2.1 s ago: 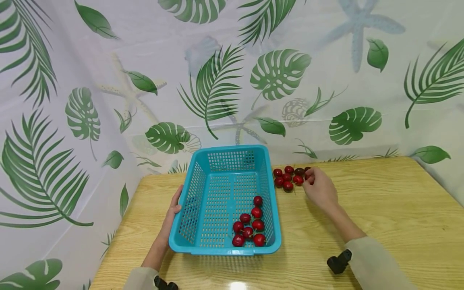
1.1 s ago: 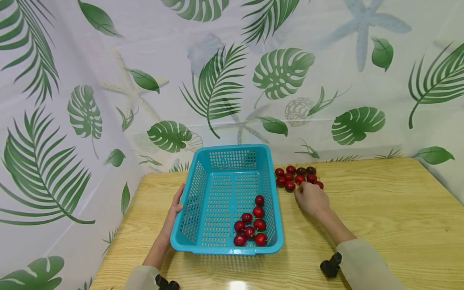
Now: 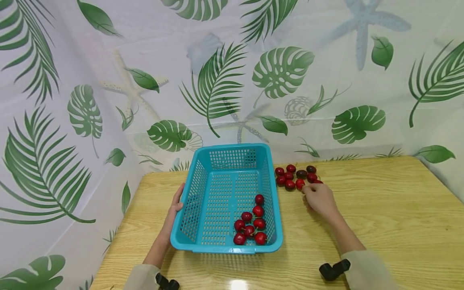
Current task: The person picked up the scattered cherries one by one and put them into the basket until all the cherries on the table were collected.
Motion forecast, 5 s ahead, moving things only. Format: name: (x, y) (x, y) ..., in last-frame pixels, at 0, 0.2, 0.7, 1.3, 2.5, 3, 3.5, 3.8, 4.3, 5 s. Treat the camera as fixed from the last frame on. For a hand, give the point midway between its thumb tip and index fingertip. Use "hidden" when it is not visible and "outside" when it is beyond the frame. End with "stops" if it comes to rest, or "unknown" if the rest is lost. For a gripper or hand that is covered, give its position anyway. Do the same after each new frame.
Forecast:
bright red cherry: (300, 184) (300, 186) (296, 178) (272, 174) (237, 210) stops
right hand: (304, 188) (305, 185) (303, 181) (283, 182) (249, 208) (250, 208) (248, 213) (247, 210) (249, 182) (293, 171)

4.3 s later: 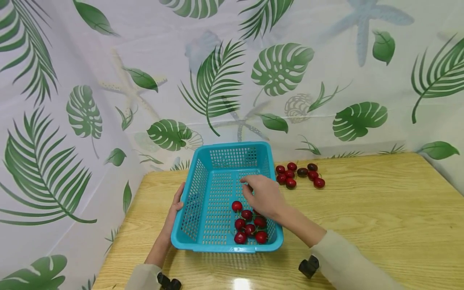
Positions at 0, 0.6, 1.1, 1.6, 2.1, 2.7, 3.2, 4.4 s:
right hand: (249, 181) (294, 169) (276, 183) (281, 182) (294, 184) (301, 184) (300, 182) (307, 180)

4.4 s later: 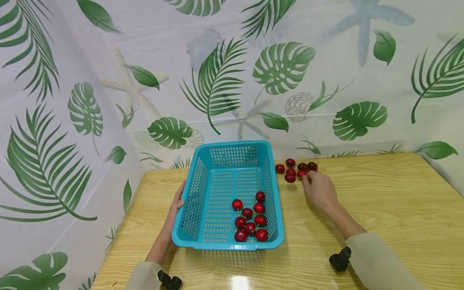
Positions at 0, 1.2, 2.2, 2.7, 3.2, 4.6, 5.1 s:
dark red cherry: (290, 177) (256, 186) (233, 219) (235, 225) (217, 192) stops
right hand: (307, 178) (275, 180) (249, 204) (252, 208) (249, 209) (248, 190) (262, 181)

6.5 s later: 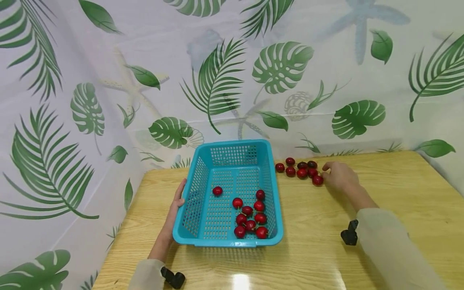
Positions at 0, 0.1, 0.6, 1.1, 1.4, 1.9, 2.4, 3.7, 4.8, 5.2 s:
red cherry: (312, 172) (312, 172) (312, 172) (312, 172) (312, 172) (312, 172) (311, 172) (312, 164) (261, 172) (239, 203)
right hand: (322, 170) (322, 170) (319, 170) (321, 176) (319, 179) (316, 179) (316, 179) (323, 171) (276, 176) (257, 200)

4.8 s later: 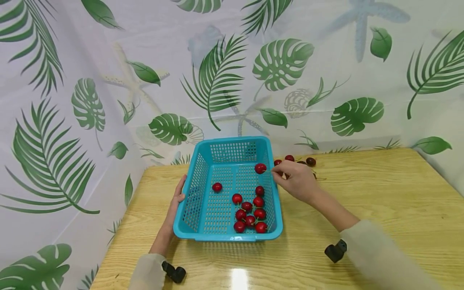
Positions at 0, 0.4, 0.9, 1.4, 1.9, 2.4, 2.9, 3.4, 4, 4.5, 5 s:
red cherry: (260, 168) (239, 199) (231, 216) stops
right hand: (276, 172) (257, 197) (250, 209) (246, 210) (245, 187) (290, 164) (320, 165) (326, 174) (323, 177) (325, 178) (321, 175)

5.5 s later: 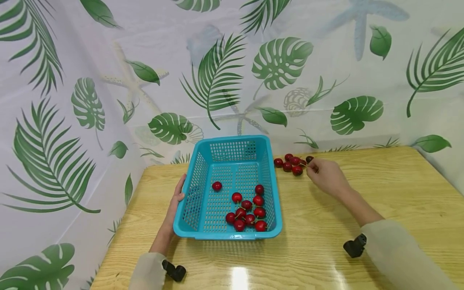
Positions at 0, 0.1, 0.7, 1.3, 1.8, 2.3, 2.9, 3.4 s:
red cherry: (295, 161) (292, 158) (252, 164) (241, 179) (243, 185) (244, 191) stops
right hand: (309, 168) (306, 167) (272, 171) (256, 179) (257, 184) (258, 186) (258, 185) (254, 182)

